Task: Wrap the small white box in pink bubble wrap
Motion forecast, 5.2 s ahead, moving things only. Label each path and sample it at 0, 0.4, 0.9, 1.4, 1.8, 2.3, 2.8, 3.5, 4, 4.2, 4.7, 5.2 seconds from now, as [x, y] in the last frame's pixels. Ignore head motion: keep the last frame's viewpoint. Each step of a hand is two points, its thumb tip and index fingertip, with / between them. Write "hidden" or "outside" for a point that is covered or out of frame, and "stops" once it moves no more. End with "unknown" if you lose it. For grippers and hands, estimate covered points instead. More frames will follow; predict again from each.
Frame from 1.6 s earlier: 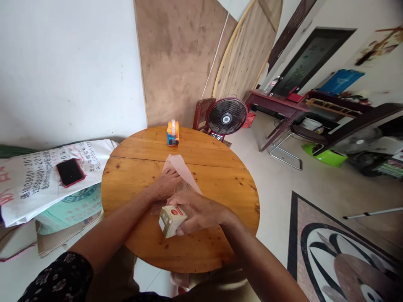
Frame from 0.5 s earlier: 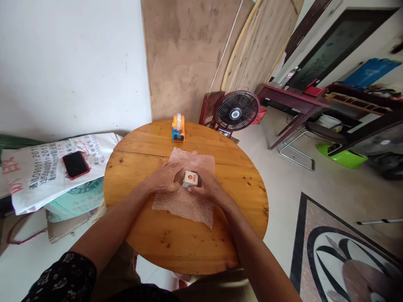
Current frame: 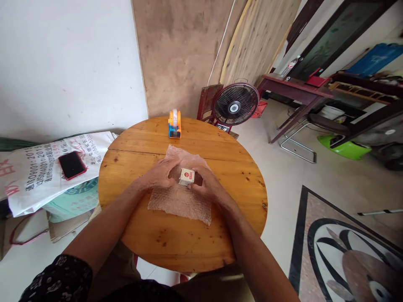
pink bubble wrap sheet: [182, 187] [182, 187] [182, 187] [182, 187] [182, 187] [182, 187] [184, 184] [190, 169] [188, 171] [186, 168] [179, 169] [178, 168]
left hand: [171, 180]/[182, 161] [170, 180]/[183, 160] [170, 180]/[182, 160] [170, 180]/[183, 160] [170, 181]/[181, 162] [165, 203]/[174, 179] [173, 205]/[179, 206] [187, 172]/[183, 173] [188, 170]/[184, 173] [187, 170]/[184, 173] [181, 170]/[176, 169] [169, 172]/[162, 172]
right hand: [190, 185]/[188, 171] [188, 186]/[187, 171] [187, 187]/[186, 168] [188, 186]/[187, 172] [188, 187]/[187, 169] [196, 171]/[190, 159] [198, 164]/[194, 151] [205, 166]/[198, 160] [196, 174]/[195, 162] [199, 174]/[191, 168] [186, 181]/[183, 174] [186, 181]/[181, 172]

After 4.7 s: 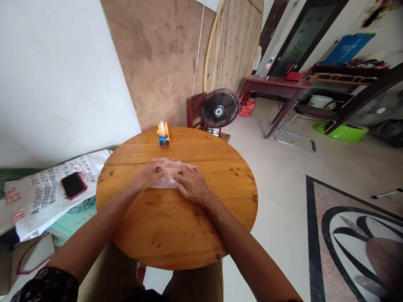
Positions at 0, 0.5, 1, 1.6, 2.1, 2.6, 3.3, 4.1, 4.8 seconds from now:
pink bubble wrap sheet: [169, 174] [169, 173] [169, 173] [176, 170] [178, 168] [186, 170] [186, 172] [182, 170] [180, 168]
left hand: [169, 174]/[166, 174] [160, 178]/[154, 179] [163, 176]/[158, 176] [175, 173]/[172, 176] [174, 179]/[176, 180] [175, 178]/[179, 176] [176, 178]/[180, 178] [176, 179]/[181, 177] [175, 177]/[173, 177]
right hand: [175, 184]/[172, 178] [176, 183]/[171, 176] [176, 183]/[171, 177] [177, 183]/[171, 169] [180, 182]/[175, 164] [192, 173]/[191, 165] [190, 173]/[194, 167] [181, 169]/[182, 166] [182, 177]/[181, 166]

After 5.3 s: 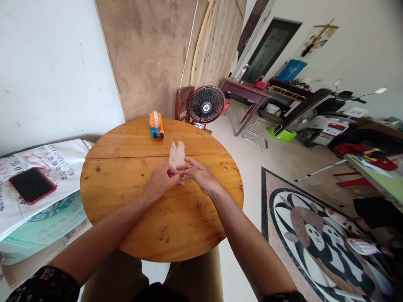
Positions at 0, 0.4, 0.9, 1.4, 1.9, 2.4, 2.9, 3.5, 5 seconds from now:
left hand: [179, 174]/[173, 177] [171, 174]/[171, 177] [173, 174]/[171, 178] [171, 178]/[169, 181] [172, 179]/[173, 177] [176, 175]/[173, 177] stops
right hand: [185, 172]/[181, 158] [186, 167]/[186, 156] [180, 172]/[181, 161] [181, 176]/[181, 164] [182, 176]/[183, 166] [182, 176]/[183, 166] [196, 158]/[189, 144] [184, 153]/[181, 152] [179, 156]/[177, 158]

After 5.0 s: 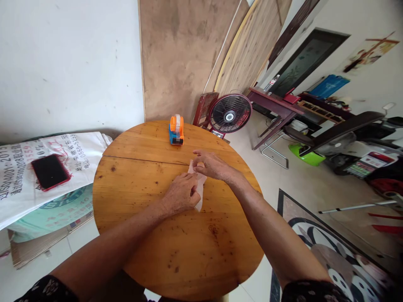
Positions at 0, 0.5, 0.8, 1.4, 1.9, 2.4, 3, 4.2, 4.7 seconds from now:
pink bubble wrap sheet: [197, 183] [198, 184] [197, 183] [197, 184] [197, 186] [196, 183] [196, 183] [195, 190] [195, 195]
left hand: [192, 193]/[193, 193] [192, 191]/[192, 194] [191, 192]/[194, 182] [193, 193]/[200, 171] [193, 193]/[200, 187] [193, 192]/[201, 190] [195, 192]/[201, 192] [193, 199]/[195, 193] [190, 201]/[196, 194]
right hand: [197, 168]/[194, 170] [202, 164]/[199, 166] [200, 164]/[199, 166] [200, 162]/[202, 163] [196, 167]/[195, 162] [197, 169]/[200, 160] [196, 171]/[196, 165] [201, 183]/[201, 185] [200, 192]/[198, 192]

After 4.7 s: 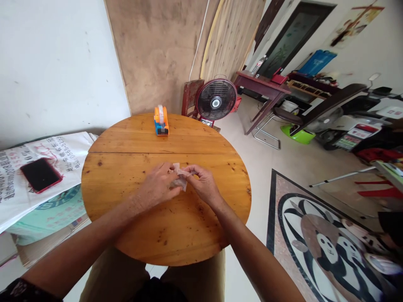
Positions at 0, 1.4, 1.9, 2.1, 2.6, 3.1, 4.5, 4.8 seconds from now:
small white box: hidden [177, 182] [178, 187] [178, 188] [182, 191] [181, 193] stops
pink bubble wrap sheet: [179, 177] [177, 182] [179, 186] [179, 188] [183, 189] [183, 192] stops
left hand: [176, 183]/[181, 176] [179, 187]/[181, 179] [183, 190]/[185, 177] [183, 192]/[187, 182] [182, 202]/[191, 184] [182, 203]/[189, 188] [179, 201]/[190, 189] [179, 201]/[190, 191]
right hand: [182, 173]/[181, 174] [182, 182]/[180, 172] [190, 174]/[187, 166] [188, 175]/[187, 172] [187, 170]/[189, 176] [192, 169]/[193, 175] [193, 178]/[190, 177] [194, 182]/[190, 179]

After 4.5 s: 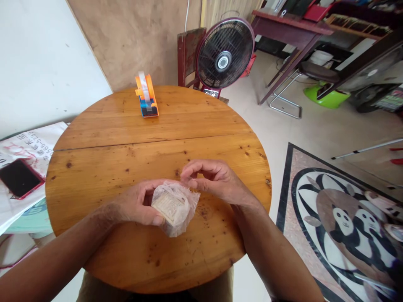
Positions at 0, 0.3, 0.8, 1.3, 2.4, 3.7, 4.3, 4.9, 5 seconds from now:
small white box: [171, 208] [171, 209] [169, 210] [169, 209] [169, 201] [173, 212] [174, 211] [174, 198] [174, 197]
pink bubble wrap sheet: [175, 206] [175, 207] [174, 209] [174, 209] [173, 198] [177, 207] [177, 206] [174, 196] [174, 196]
left hand: [163, 223]/[185, 194] [163, 224]/[185, 197] [159, 226]/[185, 194] [161, 225]/[186, 195] [170, 218]/[184, 183] [168, 220]/[179, 204] [171, 225]/[181, 173] [175, 212]/[181, 190] [175, 210]/[180, 189]
right hand: [186, 183]/[183, 180] [189, 189]/[182, 183] [188, 185]/[186, 182] [189, 188]/[186, 185] [192, 176]/[188, 183] [191, 165]/[192, 174] [193, 165]/[194, 172] [182, 172]/[184, 180] [178, 174]/[181, 182]

